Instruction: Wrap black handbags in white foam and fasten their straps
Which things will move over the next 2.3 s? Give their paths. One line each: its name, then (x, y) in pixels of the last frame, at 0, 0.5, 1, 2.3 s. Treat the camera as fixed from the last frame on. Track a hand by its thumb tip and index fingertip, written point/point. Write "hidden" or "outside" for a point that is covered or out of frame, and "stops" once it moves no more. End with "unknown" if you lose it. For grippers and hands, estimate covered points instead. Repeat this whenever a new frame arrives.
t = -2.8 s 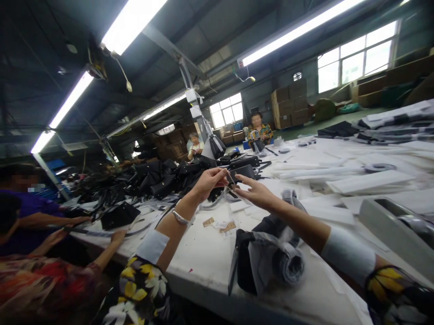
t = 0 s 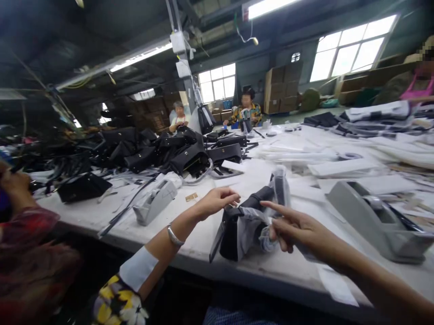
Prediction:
left hand: (241, 196)/(238, 200) (252, 204)/(255, 201) (256, 213)/(259, 200) (228, 199)/(228, 182)
right hand: (270, 220)/(259, 205) (259, 221)/(261, 201) (252, 205)/(247, 196) (262, 222)/(256, 217)

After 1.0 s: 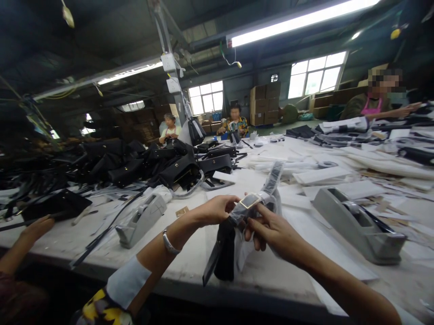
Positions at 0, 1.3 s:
left hand: (249, 227)/(252, 212) (220, 213)/(220, 196)
right hand: (244, 218)/(239, 209) (256, 236)/(249, 231)

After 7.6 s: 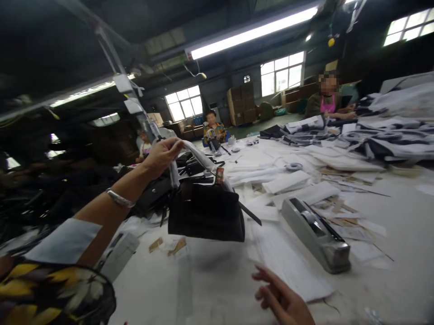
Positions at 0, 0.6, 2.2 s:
black handbag with wrapped handle: (205, 212) (207, 286) (183, 279)
left hand: (185, 141)/(184, 150) (179, 193)/(196, 188) (196, 256)/(187, 220)
right hand: (264, 284)/(255, 265) (257, 302)/(255, 271) (189, 298)/(199, 299)

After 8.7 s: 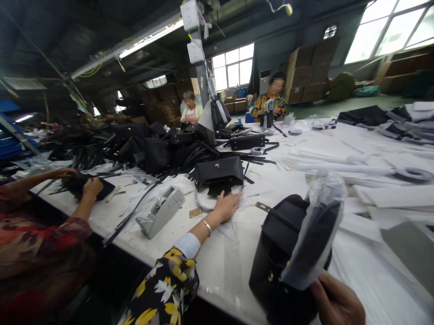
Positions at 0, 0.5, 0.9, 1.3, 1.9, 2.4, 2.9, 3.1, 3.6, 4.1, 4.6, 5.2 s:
black handbag with wrapped handle: (288, 257) (289, 264) (292, 267) (293, 265) (293, 265) (293, 265) (293, 265) (293, 265) (299, 265) (310, 282) (315, 287) (315, 287)
white foam strip: (229, 229) (227, 224) (232, 215) (267, 186) outside (431, 278) outside hidden hidden hidden hidden hidden
small translucent sleeve: hidden hidden hidden hidden hidden hidden hidden hidden (229, 234) (234, 225) (235, 210) outside
left hand: (240, 206)/(243, 194) (233, 205)/(230, 200) (248, 192)/(245, 191) (283, 158)/(277, 153) unknown
right hand: (305, 279)/(295, 273) (309, 277)/(299, 273) (317, 290)/(306, 271) (376, 259)/(354, 230) outside outside outside outside/(428, 321) (304, 313)/(307, 273) outside/(334, 285) outside outside

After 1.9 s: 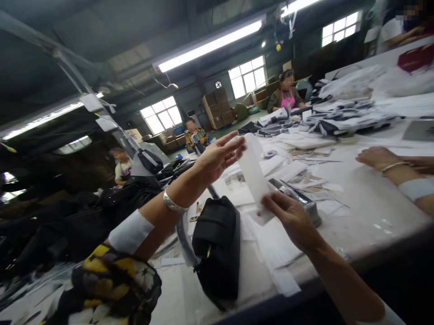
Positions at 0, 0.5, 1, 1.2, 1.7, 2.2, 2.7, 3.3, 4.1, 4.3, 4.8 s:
black handbag with wrapped handle: (217, 248) (217, 248) (217, 248) (217, 248) (220, 246) (225, 252) stops
white foam strip: (254, 176) (267, 207) (269, 203) hidden hidden hidden hidden hidden hidden hidden hidden
small translucent sleeve: hidden hidden hidden hidden (168, 259) (179, 250) (165, 236) outside outside outside outside
left hand: (244, 139)/(242, 132) (248, 157)/(246, 157) (265, 181)/(266, 166) (203, 173)/(204, 167) (199, 269)/(204, 254) (187, 244)/(187, 240) (166, 233)/(166, 233) outside/(221, 324) outside outside outside
right hand: (262, 199)/(262, 207) (300, 242)/(296, 227) (288, 229)/(283, 217) (271, 244)/(263, 230) (212, 274)/(204, 246) (226, 267)/(225, 243) (251, 299)/(241, 282) outside (237, 315)/(241, 315) (236, 320)/outside outside/(230, 314)

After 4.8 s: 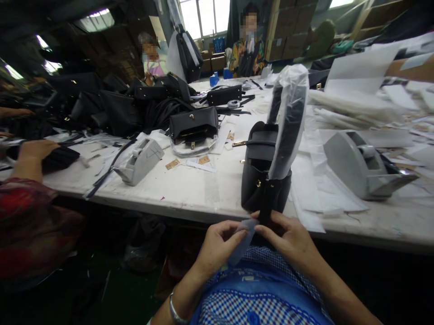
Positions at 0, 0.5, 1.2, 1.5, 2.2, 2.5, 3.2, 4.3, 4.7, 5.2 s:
small translucent sleeve: (243, 239) (242, 241) (235, 254) (237, 255) (240, 253) (238, 243) (236, 241) (234, 248) (239, 246) (241, 248)
left hand: (247, 232)/(249, 230) (248, 230)/(241, 226) (244, 241)/(239, 237) (244, 242)/(242, 238) (247, 246)/(241, 232) (244, 244)/(239, 227) (246, 245)/(238, 222) (239, 235)/(235, 217) (242, 241)/(238, 216) (247, 245)/(239, 216)
right hand: (256, 225)/(252, 216) (264, 219)/(263, 228) (264, 216)/(258, 212) (263, 217)/(258, 209) (261, 218)/(257, 209) (263, 217)/(259, 208) (261, 215)/(256, 208) stops

